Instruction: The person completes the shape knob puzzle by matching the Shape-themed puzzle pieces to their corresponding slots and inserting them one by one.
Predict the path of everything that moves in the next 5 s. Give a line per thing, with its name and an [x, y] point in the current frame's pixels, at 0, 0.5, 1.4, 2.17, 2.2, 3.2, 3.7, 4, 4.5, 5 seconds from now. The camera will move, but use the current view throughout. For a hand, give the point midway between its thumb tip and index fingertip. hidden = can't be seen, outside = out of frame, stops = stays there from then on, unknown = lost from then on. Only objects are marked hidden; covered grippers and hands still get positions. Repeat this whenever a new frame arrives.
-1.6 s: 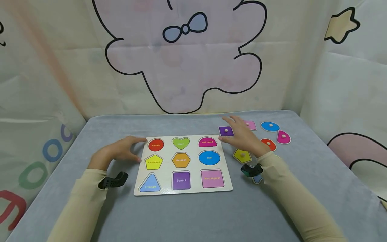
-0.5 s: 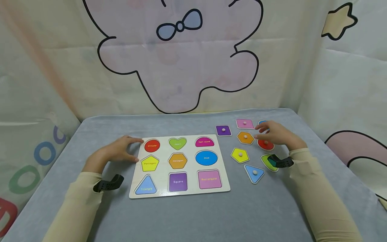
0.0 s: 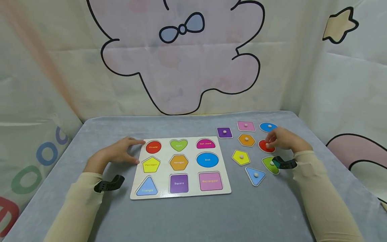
red circle puzzle piece: [267, 146] [267, 146] [257, 136] [247, 133] [247, 133] [223, 134] [215, 135] [211, 135] [202, 135] [194, 138]
right hand: [270, 146] [271, 148] [261, 136] [252, 133] [251, 133] [226, 134] [218, 134] [214, 135] [205, 135] [196, 138]

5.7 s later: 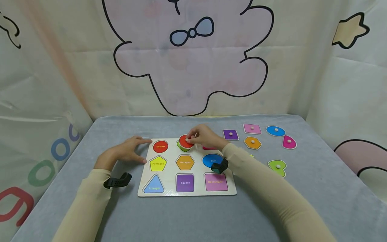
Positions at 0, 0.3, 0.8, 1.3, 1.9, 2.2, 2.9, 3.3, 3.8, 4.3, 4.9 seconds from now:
red circle puzzle piece: [186, 141] [181, 141] [169, 144] [162, 145] stops
right hand: [188, 141] [182, 141] [171, 143] [164, 145] [162, 145] [161, 146] [160, 145] [164, 146] [172, 148] [183, 148] [207, 146]

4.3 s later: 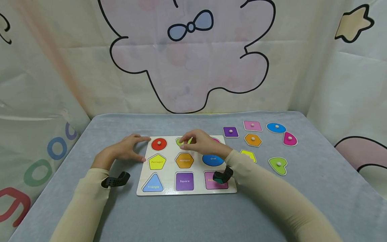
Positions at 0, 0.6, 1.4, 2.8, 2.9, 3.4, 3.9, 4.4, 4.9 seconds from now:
green heart puzzle piece: [278, 165] [278, 165] [278, 165] [279, 166] [279, 166] [277, 158] [267, 147] [248, 141] [230, 140]
right hand: [182, 146] [207, 144] [246, 150] [282, 167] [283, 168] [281, 160] [270, 150] [252, 144] [235, 141]

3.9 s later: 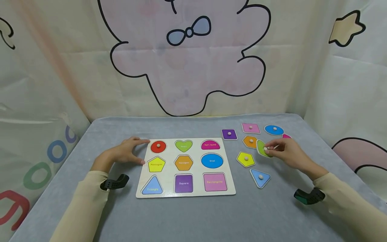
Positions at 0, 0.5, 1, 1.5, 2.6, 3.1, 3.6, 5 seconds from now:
green heart puzzle piece: [264, 149] [246, 143] [228, 142] [212, 142] [193, 142] [189, 143] [184, 144] [183, 145]
right hand: [268, 151] [250, 145] [234, 143] [218, 143] [197, 141] [193, 143] [188, 144] [185, 146]

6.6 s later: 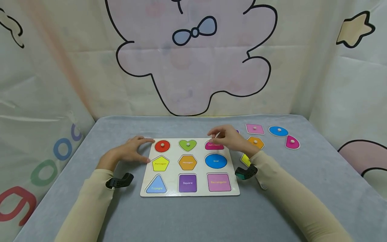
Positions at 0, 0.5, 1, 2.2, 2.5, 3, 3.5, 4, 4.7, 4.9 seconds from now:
magenta semicircle puzzle piece: [292, 143] [292, 143] [292, 143] [293, 142] [293, 142] [293, 139] [283, 133] [275, 133] [263, 134] [260, 134]
right hand: [212, 139] [231, 136] [246, 128] [300, 142] [300, 145] [301, 140] [289, 133] [280, 132] [268, 134] [265, 135]

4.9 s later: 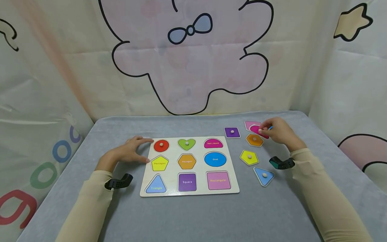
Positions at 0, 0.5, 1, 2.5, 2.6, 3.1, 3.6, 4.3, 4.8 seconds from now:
magenta semicircle puzzle piece: [259, 132] [247, 133] [234, 130] [213, 143] stops
right hand: [264, 132] [251, 134] [237, 131] [215, 144] [215, 144] [214, 145] [221, 134] [226, 131] [226, 130]

